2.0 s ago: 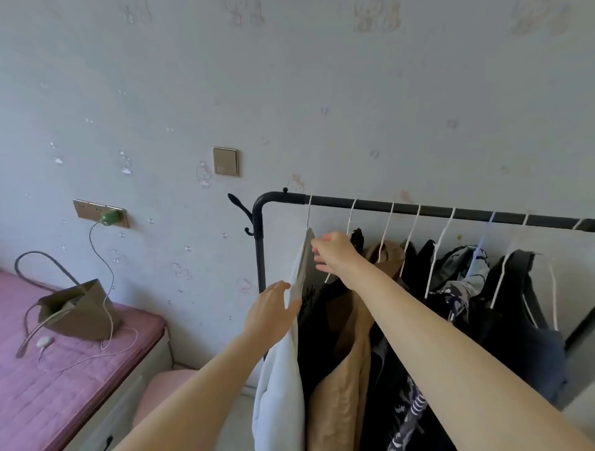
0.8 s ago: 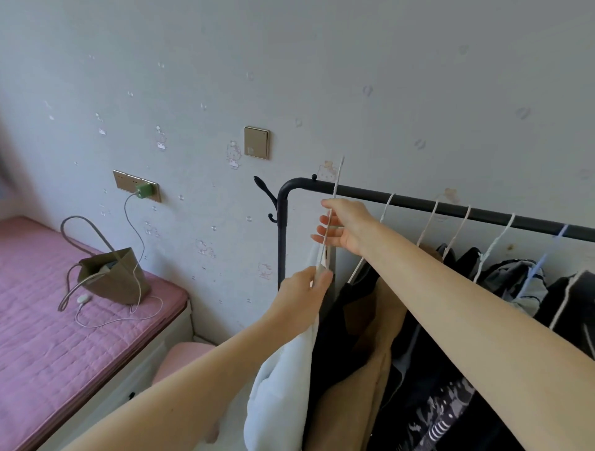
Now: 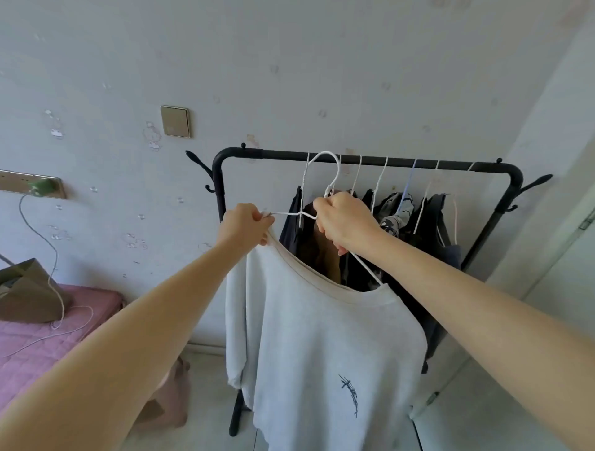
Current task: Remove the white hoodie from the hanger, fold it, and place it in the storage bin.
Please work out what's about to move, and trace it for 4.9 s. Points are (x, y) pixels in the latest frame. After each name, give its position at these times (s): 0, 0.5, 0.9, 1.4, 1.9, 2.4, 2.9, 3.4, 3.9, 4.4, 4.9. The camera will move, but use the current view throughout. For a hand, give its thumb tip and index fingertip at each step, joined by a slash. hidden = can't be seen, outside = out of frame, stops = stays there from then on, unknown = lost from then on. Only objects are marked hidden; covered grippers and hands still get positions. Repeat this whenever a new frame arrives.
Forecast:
white sweatshirt with black logo: (321, 358) (314, 364) (293, 350) (197, 360) (151, 316) (155, 281) (152, 284) (89, 334) outside outside hidden
white wire hanger: (321, 228) (330, 237) (317, 224) (306, 237) (251, 207) (253, 204) (252, 211) (242, 209) (242, 209) hidden hidden
left hand: (271, 214)/(262, 226) (232, 219)/(219, 230) (178, 212)/(172, 223) (189, 217)/(176, 227) (126, 201)/(114, 210) (112, 186)/(102, 192) (105, 183)/(94, 189) outside outside unknown
right hand: (322, 204)/(326, 231) (339, 212)/(353, 229) (351, 196)/(354, 220) (318, 168)/(306, 193) (259, 160)/(254, 171) (253, 174)/(251, 180) (249, 189)/(258, 177) (151, 296)/(170, 268) (39, 284)/(46, 296) outside unknown

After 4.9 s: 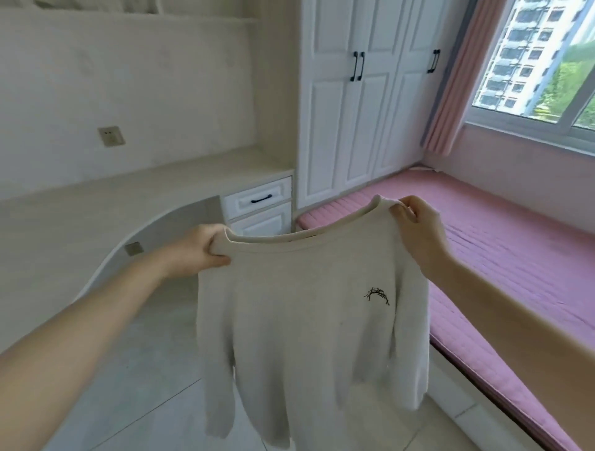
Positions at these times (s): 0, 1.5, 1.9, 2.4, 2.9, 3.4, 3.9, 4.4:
white sweatshirt with black logo: (311, 330) (60, 192) (37, 188) (37, 220) (52, 241) (52, 231) (49, 227) (51, 217)
left hand: (230, 263)/(231, 243) outside outside outside outside (42, 207)/(39, 204) (89, 203)/(72, 206) (91, 207)/(74, 206)
right hand: (395, 204)/(390, 211) (78, 113)/(85, 120) (45, 120)/(52, 125) (40, 164)/(34, 161) (53, 187)/(38, 187) (109, 182)/(105, 187) (113, 193)/(117, 197) (107, 169)/(112, 175)

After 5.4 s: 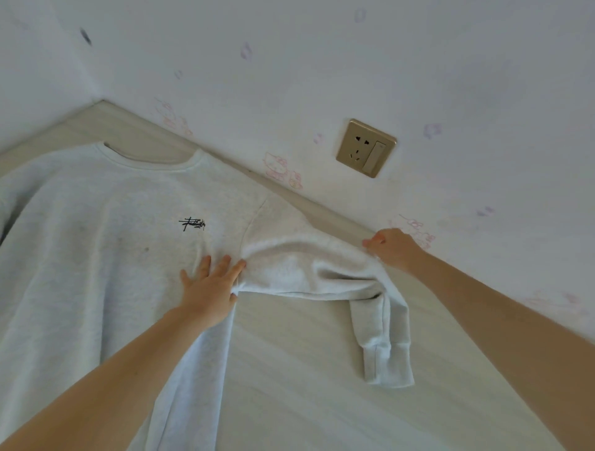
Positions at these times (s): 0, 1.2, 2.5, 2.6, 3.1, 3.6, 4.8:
white sweatshirt with black logo: (116, 302) (122, 325) (123, 314) (121, 314) (113, 321) (98, 321) (75, 324)
left hand: (235, 289)/(242, 256) (222, 351)/(238, 315) (217, 342)/(218, 333) (218, 342)/(216, 331) (205, 360)/(209, 341) (195, 310)/(198, 322) (148, 363)/(136, 374)
right hand: (364, 239)/(371, 249) (359, 257)/(356, 244) (294, 195)/(299, 193) (292, 194)/(298, 192) (289, 194)/(294, 191) (251, 154)/(259, 159) (152, 288)/(133, 294)

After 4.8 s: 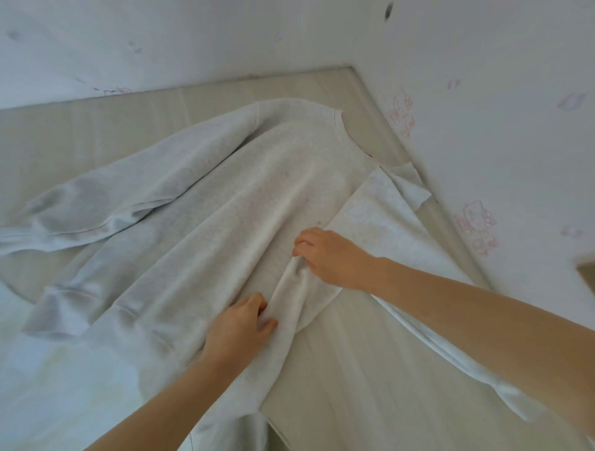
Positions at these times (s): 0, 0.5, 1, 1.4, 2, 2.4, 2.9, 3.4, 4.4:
white sweatshirt with black logo: (251, 242) (248, 255) (238, 247) (241, 242) (270, 252) (268, 258) (243, 235) (238, 217) (241, 232)
left hand: (276, 311)/(264, 312) (256, 352)/(253, 360) (188, 359)/(165, 381) (190, 350)/(179, 353) (370, 309)/(363, 302) (378, 281)/(368, 266) (310, 214)/(303, 200) (270, 198)/(269, 195) (379, 257)/(379, 244)
right hand: (309, 254)/(293, 247) (301, 281)/(298, 279) (276, 256)/(282, 257) (278, 257)/(280, 250) (432, 262)/(449, 248) (422, 227)/(426, 238) (393, 159)/(390, 169) (332, 140)/(331, 143) (405, 226)/(411, 227)

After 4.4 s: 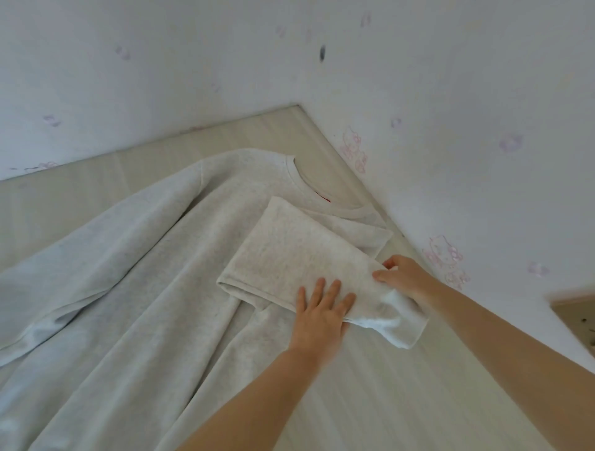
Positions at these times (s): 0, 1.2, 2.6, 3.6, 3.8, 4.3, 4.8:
white sweatshirt with black logo: (195, 312) (196, 309) (181, 277) (166, 269) (174, 269) (213, 293) (200, 302)
left hand: (351, 318)/(350, 296) (273, 295)/(261, 282) (105, 197)/(101, 178) (116, 211)/(115, 211) (127, 214)/(121, 213) (178, 296)/(183, 280) (106, 318)/(109, 294)
right hand: (373, 273)/(379, 274) (322, 245)/(329, 256) (202, 200)/(225, 179) (184, 130)/(179, 129) (204, 132)/(201, 128) (267, 201)/(269, 193) (220, 235)/(191, 216)

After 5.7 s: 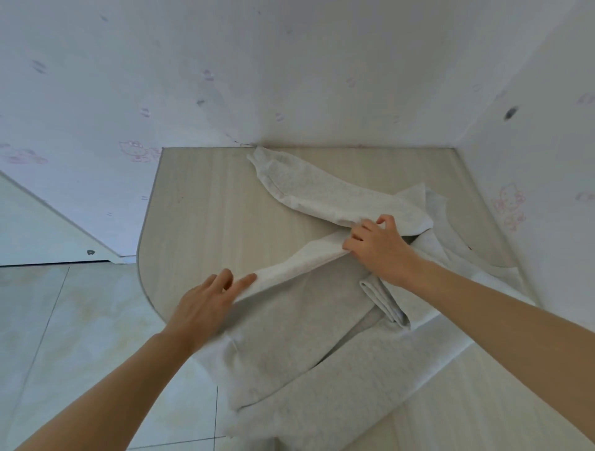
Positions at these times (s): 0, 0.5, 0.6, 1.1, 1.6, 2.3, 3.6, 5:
white sweatshirt with black logo: (353, 316) (355, 318) (356, 311) (355, 293) (375, 286) (371, 310) (409, 290) (357, 327)
left hand: (221, 331)/(245, 279) (261, 343)/(278, 317) (277, 312)/(286, 304) (341, 237)/(341, 244) (379, 222)/(381, 224) (394, 282)/(388, 289) (431, 204)/(459, 192) (254, 294)/(258, 278)
right hand: (373, 259)/(357, 253) (352, 284)/(345, 283) (354, 262)/(347, 265) (386, 199)/(395, 191) (438, 197)/(441, 202) (460, 276)/(456, 269) (483, 254)/(461, 259) (417, 401)/(422, 403)

